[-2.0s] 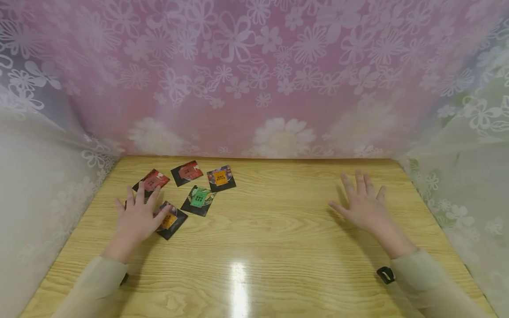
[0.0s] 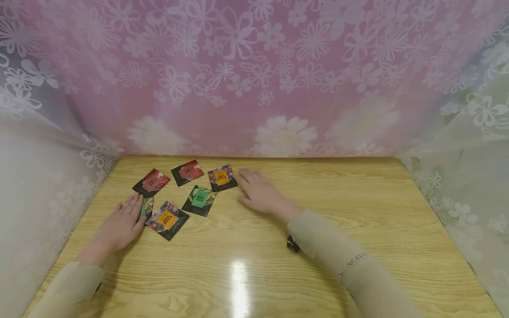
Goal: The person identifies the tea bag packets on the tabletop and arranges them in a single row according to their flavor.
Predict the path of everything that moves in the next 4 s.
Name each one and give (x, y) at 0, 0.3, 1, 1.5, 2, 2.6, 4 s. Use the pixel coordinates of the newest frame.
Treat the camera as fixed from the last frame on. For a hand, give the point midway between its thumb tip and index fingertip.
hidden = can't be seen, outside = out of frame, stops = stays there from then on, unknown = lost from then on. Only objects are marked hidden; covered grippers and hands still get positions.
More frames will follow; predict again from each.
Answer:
orange and purple tea packet: (223, 178) (223, 178) (226, 180) (244, 182) (268, 184) (300, 189) (366, 189)
right hand: (240, 185) (228, 182) (226, 182) (246, 186) (270, 186) (304, 191) (367, 191)

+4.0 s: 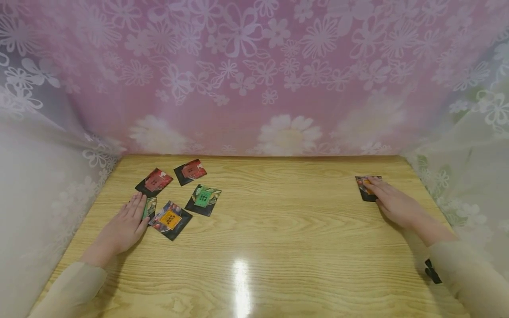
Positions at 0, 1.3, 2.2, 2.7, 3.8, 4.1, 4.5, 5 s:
orange and purple tea packet: (171, 220) (171, 220) (171, 220) (171, 220) (169, 222) (169, 221) (172, 225) (188, 232)
right hand: (372, 190) (328, 185) (247, 191) (209, 198) (177, 222) (175, 225) (177, 229) (194, 235)

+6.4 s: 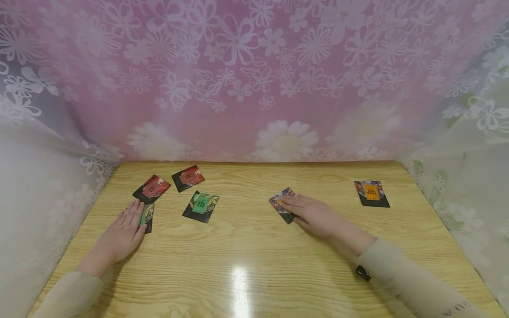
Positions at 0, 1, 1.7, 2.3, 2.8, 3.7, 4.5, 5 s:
orange and purple tea packet: (288, 205) (329, 192) (334, 194) stops
green tea packet: (201, 207) (201, 207) (201, 207) (201, 207) (201, 207) (201, 207) (202, 207) (214, 204)
right hand: (292, 211) (330, 197) (334, 198) (329, 197) (297, 193) (221, 201) (199, 212) (212, 210)

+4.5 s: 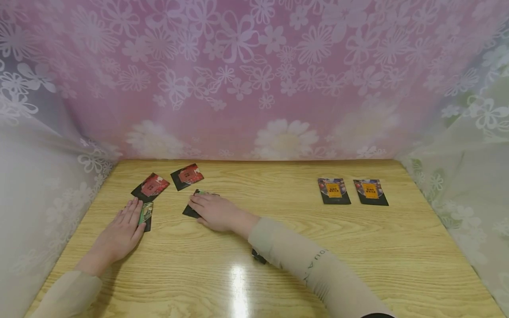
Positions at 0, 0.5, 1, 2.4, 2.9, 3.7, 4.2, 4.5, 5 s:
green tea packet: (201, 205) (214, 202) (231, 202) (286, 193) (290, 192) (296, 190) stops
green tea packet: (139, 216) (139, 216) (139, 216) (139, 216) (139, 216) (139, 216) (140, 216) (150, 217) (175, 213)
right hand: (198, 211) (212, 208) (229, 206) (287, 196) unknown

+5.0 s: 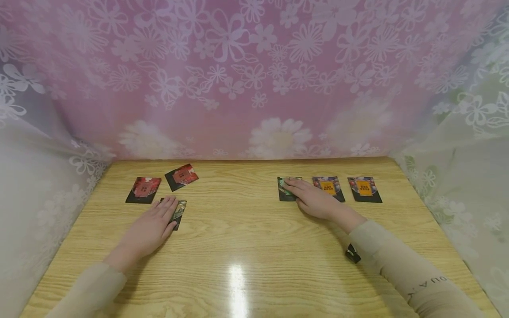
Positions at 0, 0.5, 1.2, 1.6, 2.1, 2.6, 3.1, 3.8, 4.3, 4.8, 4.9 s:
green tea packet: (169, 214) (196, 203) (232, 191) (241, 190) (252, 188) stops
left hand: (184, 211) (209, 202) (247, 190) unknown

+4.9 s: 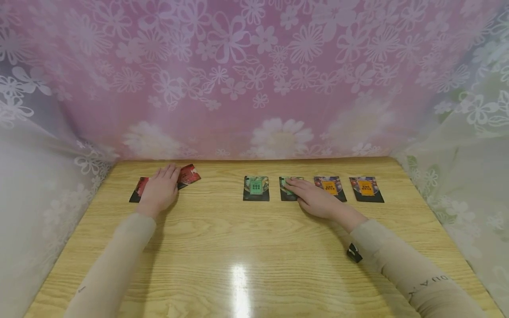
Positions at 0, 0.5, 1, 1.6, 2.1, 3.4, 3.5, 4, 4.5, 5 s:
red tea packet: (185, 178) (184, 177) (189, 182) (199, 184) (207, 185) (212, 186) (213, 186) (218, 188) stops
left hand: (185, 175) (187, 178) (197, 183) unknown

